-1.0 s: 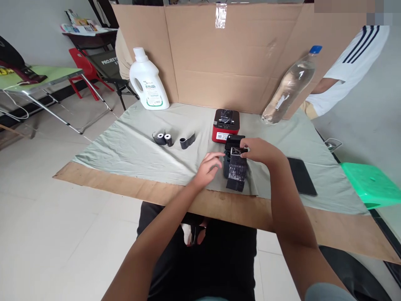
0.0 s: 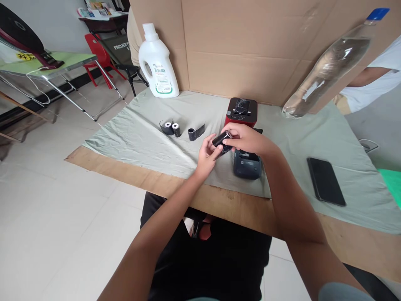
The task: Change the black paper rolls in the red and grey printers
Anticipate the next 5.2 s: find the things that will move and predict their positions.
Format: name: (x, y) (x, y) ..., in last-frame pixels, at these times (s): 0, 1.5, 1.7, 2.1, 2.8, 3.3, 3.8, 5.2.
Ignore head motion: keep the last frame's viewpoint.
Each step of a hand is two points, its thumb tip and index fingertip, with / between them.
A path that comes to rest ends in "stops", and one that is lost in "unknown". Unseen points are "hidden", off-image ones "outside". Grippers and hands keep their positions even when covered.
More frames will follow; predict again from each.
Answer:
black paper roll: (221, 140) (226, 149) (225, 150) (222, 149) (215, 150) (217, 138) (205, 115) (204, 116)
left hand: (221, 144)/(218, 137) (232, 161)/(222, 137) (230, 159)/(224, 141) (228, 156)/(217, 136) (222, 153)/(216, 146) (219, 152)/(212, 139) (228, 162)/(222, 148) (234, 166)/(227, 152)
right hand: (224, 144)/(222, 139) (234, 145)/(225, 137) (234, 144)/(225, 137) (230, 141)/(226, 133) (215, 145)/(214, 139) (217, 146)/(214, 134) (204, 117)/(204, 109) (166, 129)/(162, 131)

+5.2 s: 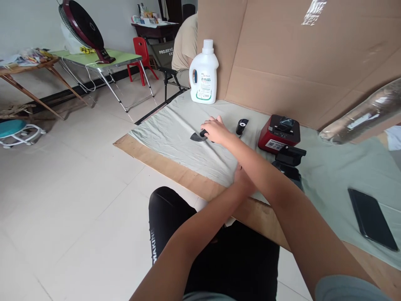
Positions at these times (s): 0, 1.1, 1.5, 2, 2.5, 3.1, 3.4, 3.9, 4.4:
grey portable printer: (288, 171) (293, 182) (291, 179) (293, 178) (295, 182) (289, 183) (289, 179) (325, 158) (326, 155)
black paper roll: (204, 134) (288, 165) (286, 170) (285, 172) hidden hidden hidden hidden hidden
left hand: (269, 181)/(261, 166) (292, 190)/(292, 192) (296, 193)/(292, 196) (296, 195)/(296, 194) (293, 173)/(292, 160) (281, 170)/(278, 160) (280, 171)/(278, 160) (282, 191)/(283, 179) (279, 171)/(283, 159)
right hand: (207, 133)/(202, 134) (294, 169)/(290, 164) (289, 171)/(289, 167) (302, 160)/(299, 156) (297, 174)/(294, 164) (297, 175)/(295, 165) (273, 186)/(303, 170) (304, 166)/(351, 156) (304, 157)/(344, 146)

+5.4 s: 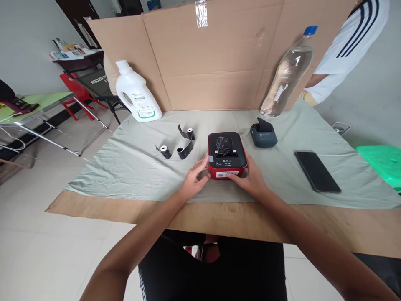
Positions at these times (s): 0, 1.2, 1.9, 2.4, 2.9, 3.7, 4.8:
black paper roll: hidden (228, 149) (228, 149) (228, 149) (226, 150) (208, 143) (202, 138)
left hand: (209, 173)/(211, 154) (203, 169)/(208, 156) (223, 151)/(224, 142) (227, 167)/(232, 165) (230, 176)/(231, 165) (206, 147)/(204, 137) (197, 140)/(194, 133)
right hand: (227, 174)/(239, 145) (246, 114)/(244, 108) (243, 129)/(244, 135) (233, 143)/(231, 149) (227, 153)/(223, 153) (212, 145)/(210, 142) (208, 142)/(208, 132)

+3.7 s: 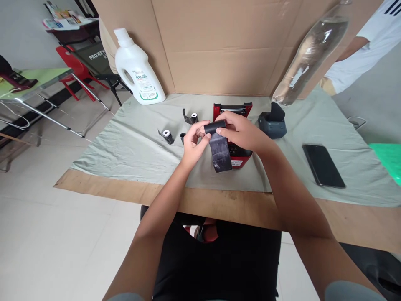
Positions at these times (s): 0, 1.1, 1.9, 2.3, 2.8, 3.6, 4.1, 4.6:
black paper roll: (167, 136) (167, 136) (167, 136) (171, 135) (216, 127) (230, 133) (228, 139) (230, 139)
black paper roll: (215, 127) (207, 122) (174, 122) stops
left hand: (211, 133)/(209, 123) (202, 125)/(199, 117) (173, 118)/(165, 113) (173, 138)/(176, 131) (221, 144)/(228, 129) (217, 134)/(218, 128) (221, 156)/(222, 154) (224, 159)/(230, 150)
right hand: (218, 131)/(216, 128) (214, 128)/(214, 116) (221, 114)/(223, 105) (215, 120)/(216, 119) (218, 135)/(216, 128) (234, 135)/(229, 135) (231, 140)/(229, 140) (244, 103)/(241, 106)

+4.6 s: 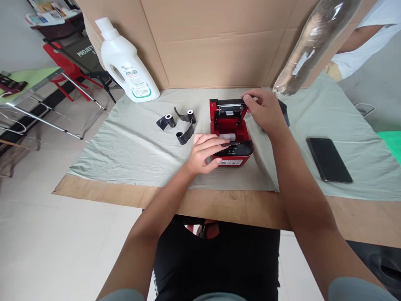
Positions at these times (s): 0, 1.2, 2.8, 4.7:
grey portable printer: (284, 113) (284, 113) (275, 111) (238, 152)
red printer with black lid: (231, 144) (231, 142) (227, 103) (227, 103)
left hand: (223, 160)/(228, 148) (223, 131)/(219, 122) (210, 114)/(207, 106) (222, 156)/(225, 142)
right hand: (243, 96)/(240, 100) (240, 138)/(235, 119) (250, 114)/(263, 90) unknown

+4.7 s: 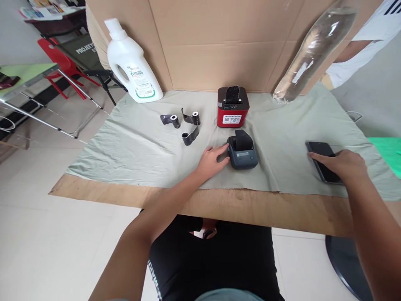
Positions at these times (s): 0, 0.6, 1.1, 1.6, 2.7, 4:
black paper roll: hidden hidden hidden hidden (238, 144) (218, 134)
left hand: (227, 158)/(230, 144) (227, 157)/(230, 146) (222, 160)/(231, 150) (223, 157)/(231, 149) (228, 165)/(233, 171) (216, 141)/(214, 132)

